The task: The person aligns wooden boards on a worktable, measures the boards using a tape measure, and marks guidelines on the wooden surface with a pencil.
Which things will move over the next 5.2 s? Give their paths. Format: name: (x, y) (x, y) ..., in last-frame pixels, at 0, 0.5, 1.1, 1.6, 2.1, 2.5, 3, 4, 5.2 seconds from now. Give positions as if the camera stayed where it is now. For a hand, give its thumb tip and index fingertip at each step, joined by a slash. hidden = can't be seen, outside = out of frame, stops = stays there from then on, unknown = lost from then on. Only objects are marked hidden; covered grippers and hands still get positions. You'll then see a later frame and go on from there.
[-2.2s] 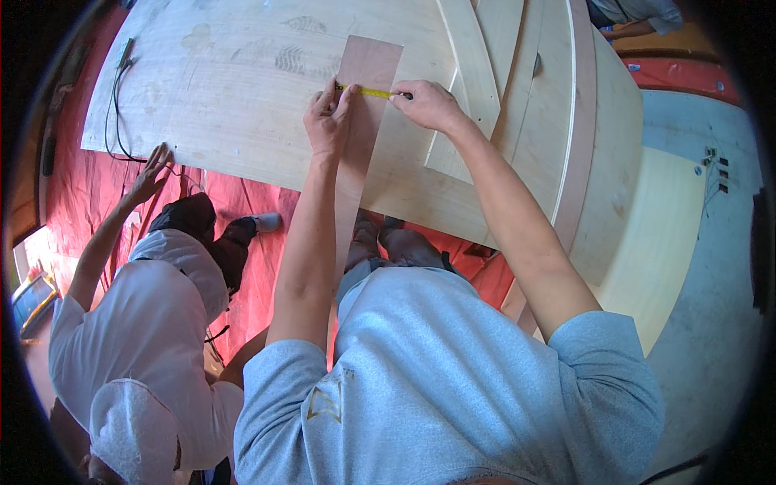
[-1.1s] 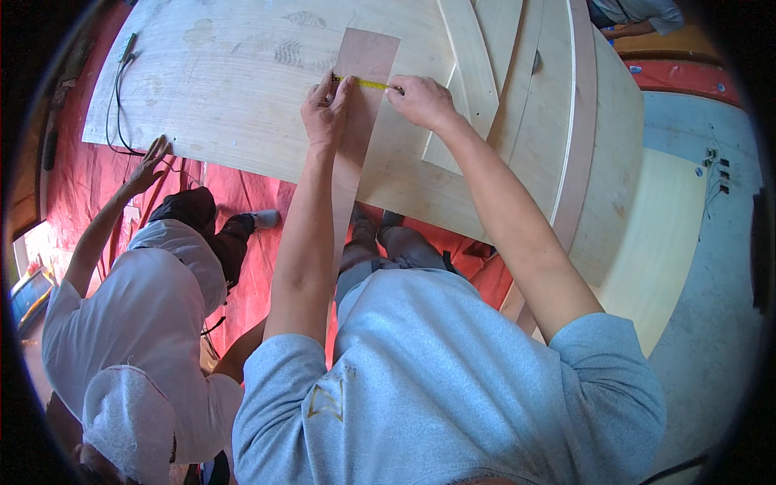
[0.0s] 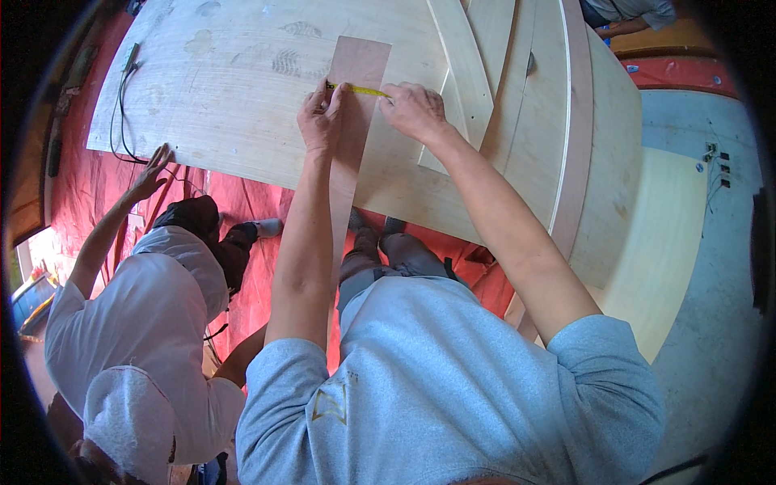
yellow and black tape measure: (386, 95) (369, 98) (437, 195) (467, 195) (498, 196) (542, 133) (547, 74) (548, 69) (554, 92)
short reddish-brown wooden strip: (346, 170) (336, 171) (336, 166) (323, 145) stops
left hand: (342, 89)/(327, 80) (335, 93)/(329, 85) (320, 84)/(316, 81) (393, 162)/(376, 140) (466, 172)/(460, 167) (485, 94)/(480, 88) (489, 38)/(483, 35) (487, 35)/(478, 34) (456, 55)/(455, 50)
right hand: (383, 98)/(386, 95) (374, 100)/(378, 103) (427, 190)/(427, 193) (464, 194)/(460, 194) (493, 199)/(488, 194) (538, 130)/(535, 129) (543, 70)/(542, 72) (544, 65)/(541, 68) (555, 78)/(550, 81)

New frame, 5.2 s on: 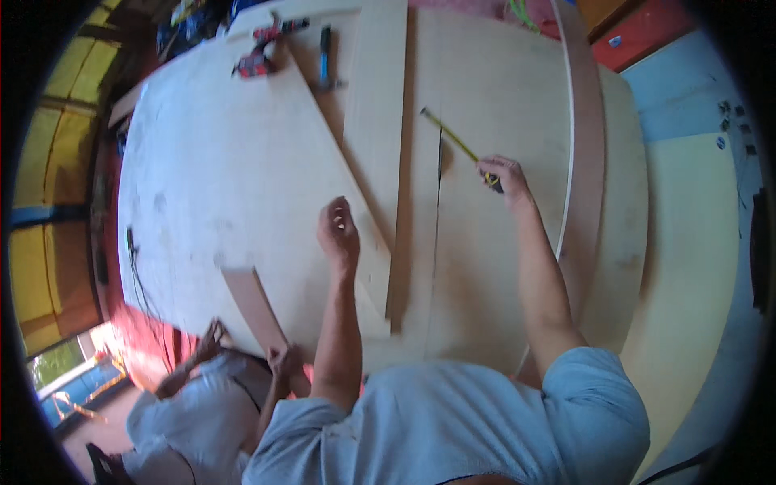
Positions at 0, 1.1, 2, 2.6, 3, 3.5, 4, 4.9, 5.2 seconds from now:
yellow and black tape measure: (491, 179) (491, 294) (435, 321) (485, 309) (491, 317) (454, 301) (194, 285) stops
left hand: (346, 208)/(345, 201) (393, 324)/(345, 305) (413, 347)/(405, 336) (385, 319)/(337, 303) (380, 318)/(340, 298) (385, 328)/(345, 317) (380, 320)/(347, 310) (396, 329)/(353, 319) (396, 329)/(354, 320)
right hand: (486, 160)/(483, 164) (486, 279)/(486, 278) (435, 343)/(435, 337) (481, 316)/(484, 311) (482, 312)/(484, 308) (447, 299)/(441, 305) (428, 287)/(425, 280) (507, 281)/(522, 267) (507, 282)/(522, 268)

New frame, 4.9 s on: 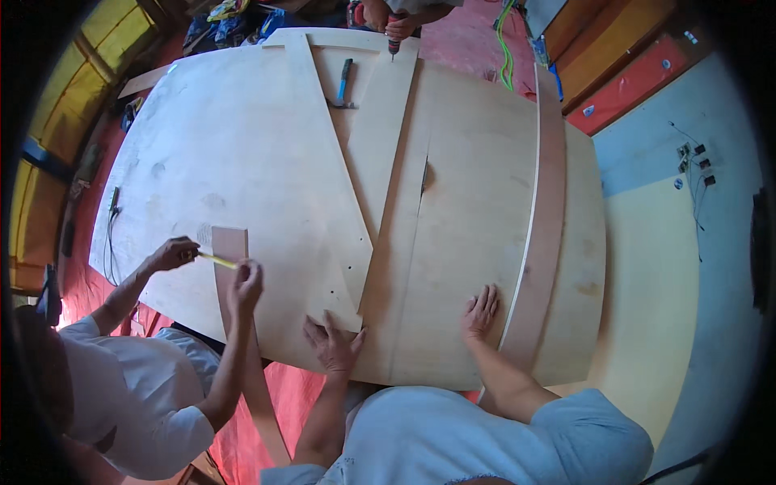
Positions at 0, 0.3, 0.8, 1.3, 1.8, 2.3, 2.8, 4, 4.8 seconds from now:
right hand: (473, 299)/(488, 286) (473, 300)/(488, 287) (478, 290)/(491, 279) (484, 288)/(496, 277) (488, 288)/(501, 276) stops

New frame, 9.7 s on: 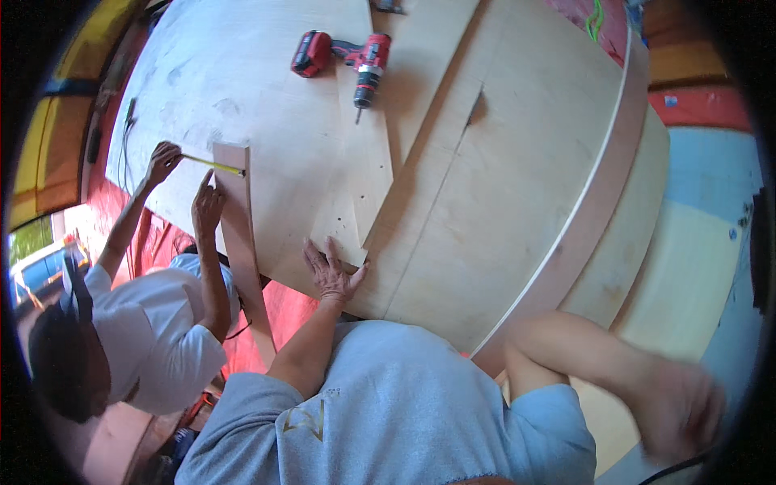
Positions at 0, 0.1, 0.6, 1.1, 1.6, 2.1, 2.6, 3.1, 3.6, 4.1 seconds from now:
pencil: hidden (653, 270) (405, 225) (401, 232) (496, 64) outside (520, 2) (530, 50) outside outside
left hand: (366, 267)/(328, 238) (369, 264)/(334, 233) (364, 266)/(328, 237) (365, 265)/(326, 234) (360, 274)/(323, 247) (359, 280)/(322, 250) (360, 277)/(320, 250) (335, 242)/(304, 217) (370, 176)/(333, 149) (371, 161)/(338, 135)

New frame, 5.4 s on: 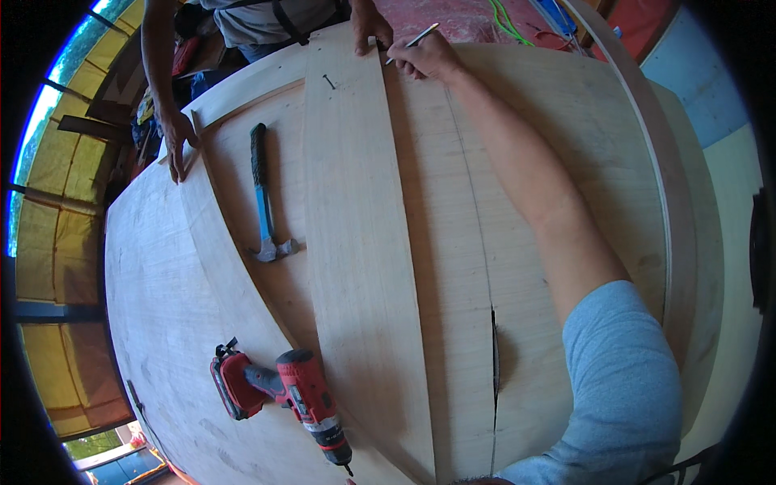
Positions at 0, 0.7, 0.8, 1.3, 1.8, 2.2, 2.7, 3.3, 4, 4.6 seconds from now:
yellow and black tape measure: outside outside outside outside outside outside outside (317, 484) (307, 465) (299, 461)
pencil: (413, 42) (587, 375) (568, 442) outside outside outside outside outside outside outside
left hand: (390, 442)/(339, 434) (414, 477)/(359, 472) (413, 481)/(358, 474) (415, 482)/(381, 482) outside outside outside outside (244, 482)/(242, 473) (250, 484)/(245, 472)
right hand: (391, 49)/(397, 56) (574, 352)/(568, 331) (554, 423)/(552, 402) outside outside outside outside outside outside outside

